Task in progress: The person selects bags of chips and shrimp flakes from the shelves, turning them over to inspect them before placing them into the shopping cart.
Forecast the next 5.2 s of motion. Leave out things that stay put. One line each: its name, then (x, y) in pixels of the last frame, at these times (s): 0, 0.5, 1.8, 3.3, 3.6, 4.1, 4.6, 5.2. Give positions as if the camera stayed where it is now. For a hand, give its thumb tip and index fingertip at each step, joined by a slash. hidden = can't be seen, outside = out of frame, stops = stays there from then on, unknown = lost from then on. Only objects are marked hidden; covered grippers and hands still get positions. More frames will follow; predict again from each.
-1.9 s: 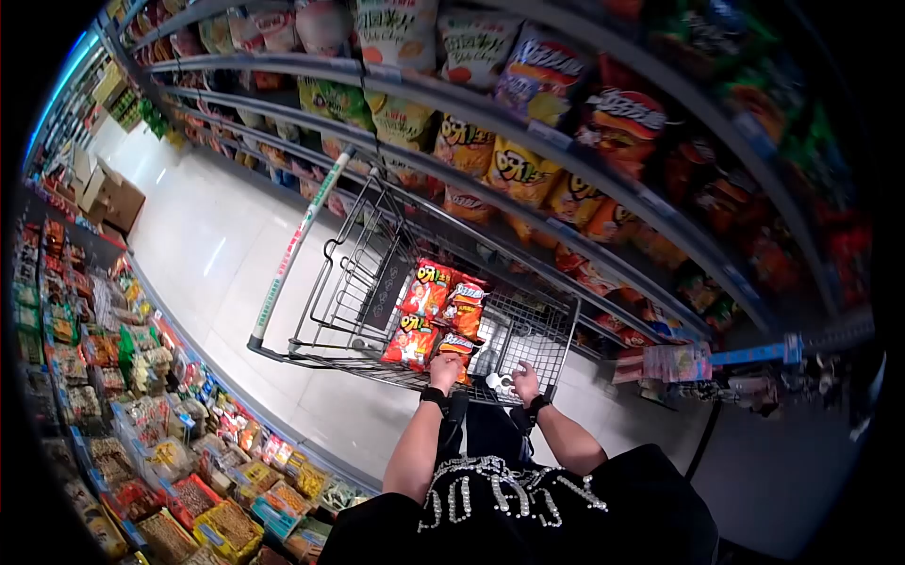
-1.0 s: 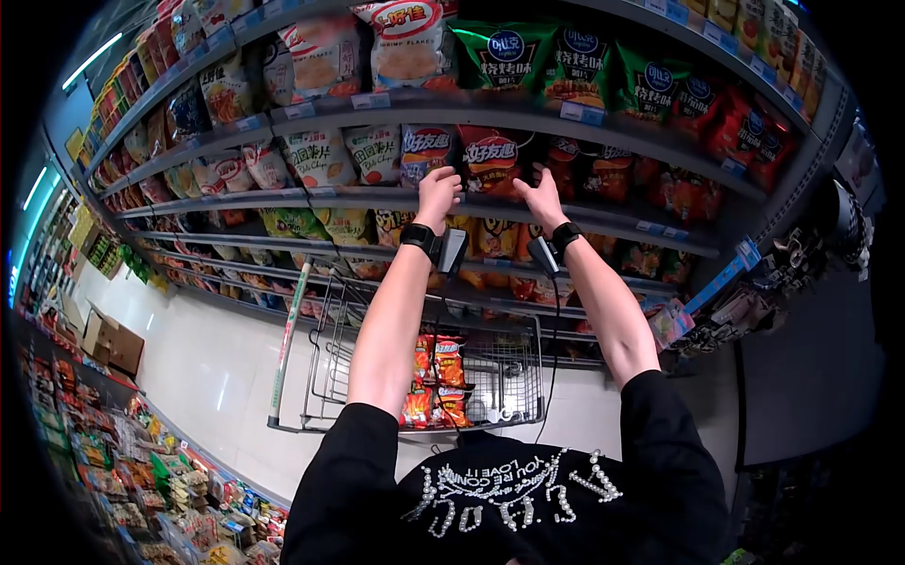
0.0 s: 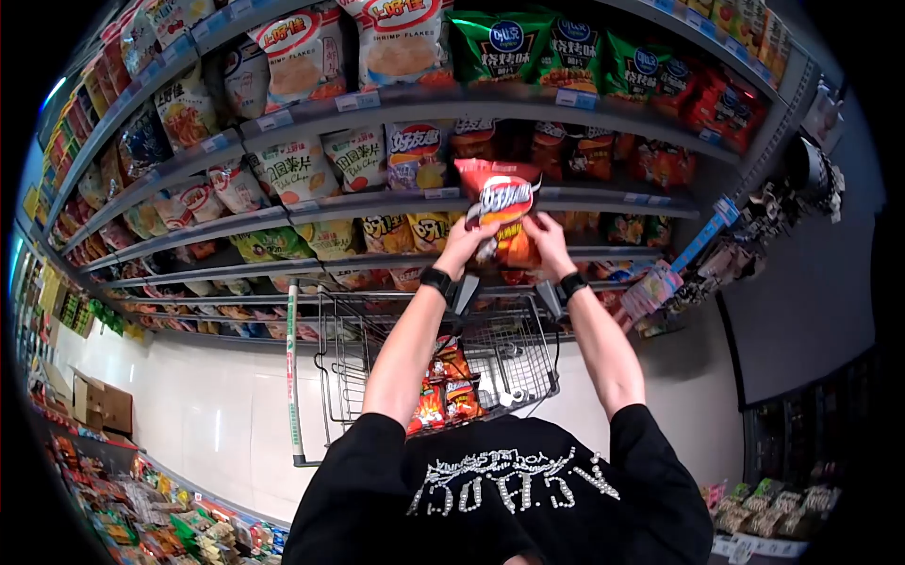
dark red chip bag: (501, 212) (485, 384) (454, 386) (470, 336) (469, 338) (463, 336) (460, 349) (460, 349)
left hand: (497, 221)/(494, 213) (476, 395)/(473, 382) (430, 385)/(443, 378) (474, 358)/(462, 332) (465, 361)/(465, 341) (457, 367)/(450, 357) (430, 378)/(423, 371) (393, 247)/(390, 232)
right hand: (525, 215)/(521, 215) (498, 379)/(494, 376) (474, 375)/(463, 379) (482, 352)/(484, 330) (480, 359)/(480, 335) (471, 360)/(482, 334) (477, 361)/(483, 344) (457, 234)/(463, 221)

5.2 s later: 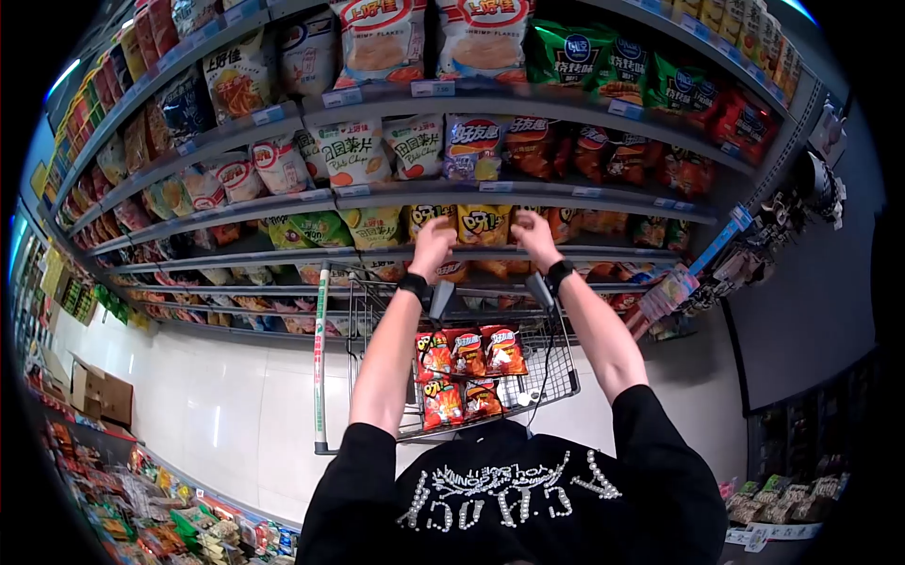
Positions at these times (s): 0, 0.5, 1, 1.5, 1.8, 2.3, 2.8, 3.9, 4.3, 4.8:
lavender chip bag: (474, 148) (476, 152) (477, 154) (509, 179) (508, 296) (497, 363) (495, 369) (502, 376) (504, 360) (496, 358)
left hand: (453, 232)/(448, 218) (461, 161)/(450, 153) (466, 165)/(451, 150) (503, 181)/(482, 174) (503, 298)/(497, 290) (487, 366)/(487, 362) (474, 364)/(482, 368) (481, 370)/(490, 375) (504, 365)/(490, 353) (508, 379)/(495, 372)
right hand: (513, 224)/(516, 213) (502, 166)/(509, 156) (485, 162)/(496, 144) (521, 178)/(521, 177) (524, 297)/(523, 291) (516, 356)/(510, 356) (527, 352)/(513, 358) (529, 369)/(526, 364) (520, 368)/(529, 346) (516, 373)/(520, 362)

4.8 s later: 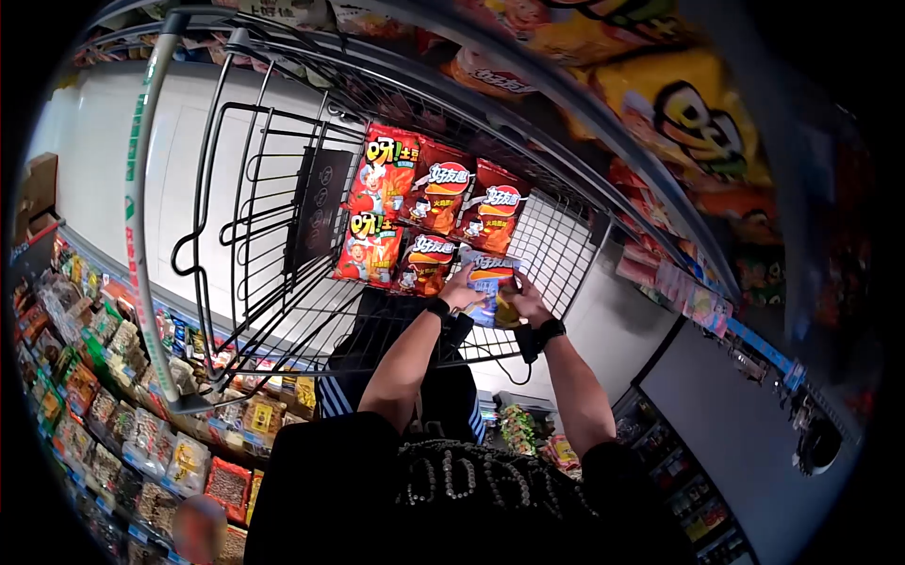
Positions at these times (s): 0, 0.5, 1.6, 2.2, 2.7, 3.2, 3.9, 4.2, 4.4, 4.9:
lavender chip bag: (489, 287) (481, 271) (340, 199) stops
white and green tomato chip bag: hidden hidden hidden hidden hidden hidden (778, 17) (417, 213) (377, 255) (355, 247)
metal shopping cart: (382, 219) (382, 219) (382, 219) (401, 202) (229, 168) stops
left hand: (485, 293)/(472, 258) (468, 295)/(460, 245) (421, 269)/(421, 259) (349, 284)/(352, 251) (676, 69)/outside unknown
right hand: (500, 290)/(512, 267) (483, 279)/(502, 254) (479, 309)/(497, 299) (488, 316)/(501, 295) (738, 217)/(745, 183) unknown

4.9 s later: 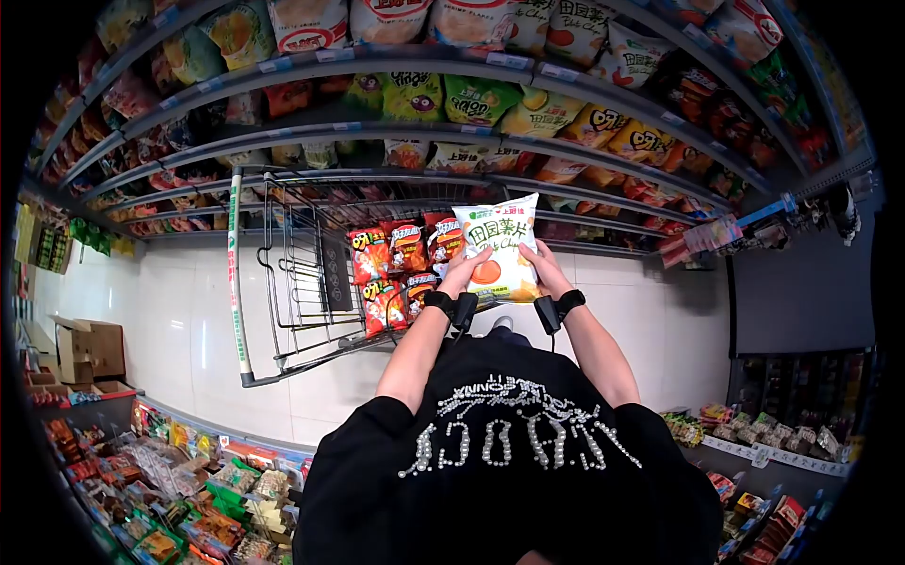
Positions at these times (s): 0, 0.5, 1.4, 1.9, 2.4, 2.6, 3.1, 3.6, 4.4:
white and green tomato chip bag: (499, 250) (487, 262) (460, 245) (450, 217) (457, 225) stops
left hand: (489, 245)/(490, 241) (478, 257)/(478, 255) (451, 247)/(443, 247) (446, 230)/(432, 218) (429, 270)/(427, 268) (420, 282)/(418, 280) (377, 269)/(379, 265) (416, 142)/(417, 134) (446, 10)/(441, 11)
right hand: (521, 242)/(521, 235) (501, 257)/(508, 246) (466, 251)/(478, 234) (458, 238)/(455, 214) (470, 245)/(480, 230) (490, 271)/(500, 256) (498, 269)/(516, 264) (533, 157)/(532, 150) (505, 2)/outside

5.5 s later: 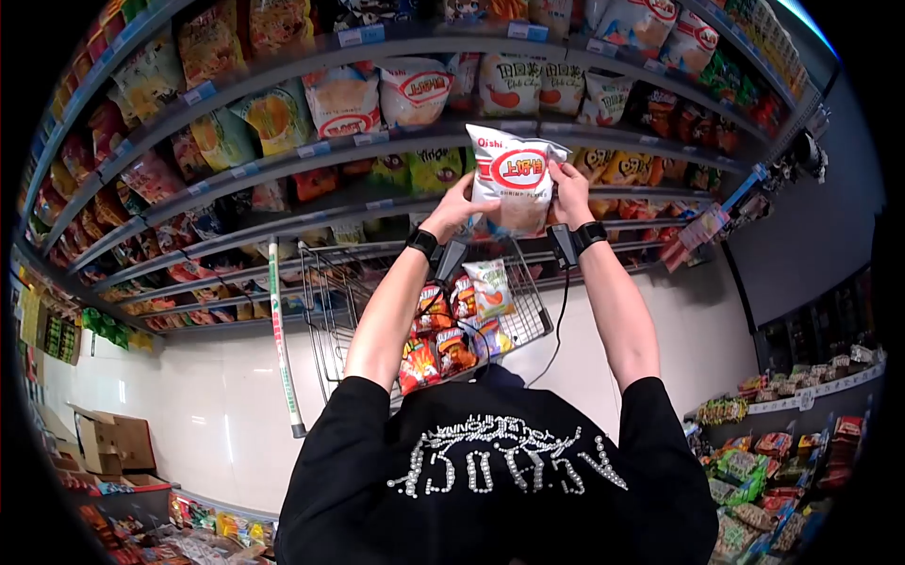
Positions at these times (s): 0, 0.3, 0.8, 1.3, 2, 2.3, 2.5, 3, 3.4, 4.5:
white and red shrimp flakes bag: (513, 181) (493, 262) (496, 325) (497, 328) (497, 330) (497, 331) (497, 331) (501, 329) (487, 302) (497, 317)
left hand: (500, 202)/(485, 168) (486, 268)/(480, 255) (482, 329)/(480, 317) (478, 323)/(479, 320) (474, 323)/(481, 325) (472, 323)/(484, 326) (472, 323)/(484, 325) (476, 321)/(488, 323) (468, 300)/(467, 300) (494, 321)/(481, 320)
right hand: (552, 157)/(548, 155) (527, 244)/(523, 238) (508, 325)/(505, 321) (522, 321)/(509, 324) (530, 319)/(512, 323) (530, 320)/(512, 325) (531, 320)/(512, 325) (533, 319)/(515, 323) (521, 308)/(519, 302) (523, 325)/(517, 306)

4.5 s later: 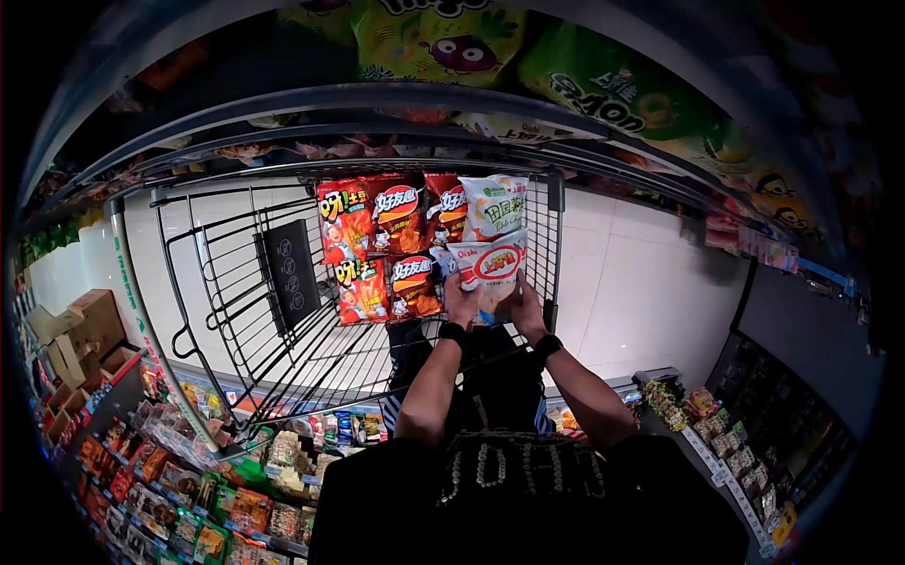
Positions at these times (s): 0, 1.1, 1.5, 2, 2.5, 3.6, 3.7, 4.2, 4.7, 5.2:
white and red shrimp flakes bag: hidden hidden hidden hidden hidden (389, 370) (385, 380) (383, 381) (367, 370) (377, 359)
left hand: (482, 282)/(464, 268) (449, 291)/(443, 282) (333, 310)/(338, 300) unknown
right hand: (519, 303)/(522, 269) (517, 295)/(517, 283) (443, 296)/(437, 285) unknown

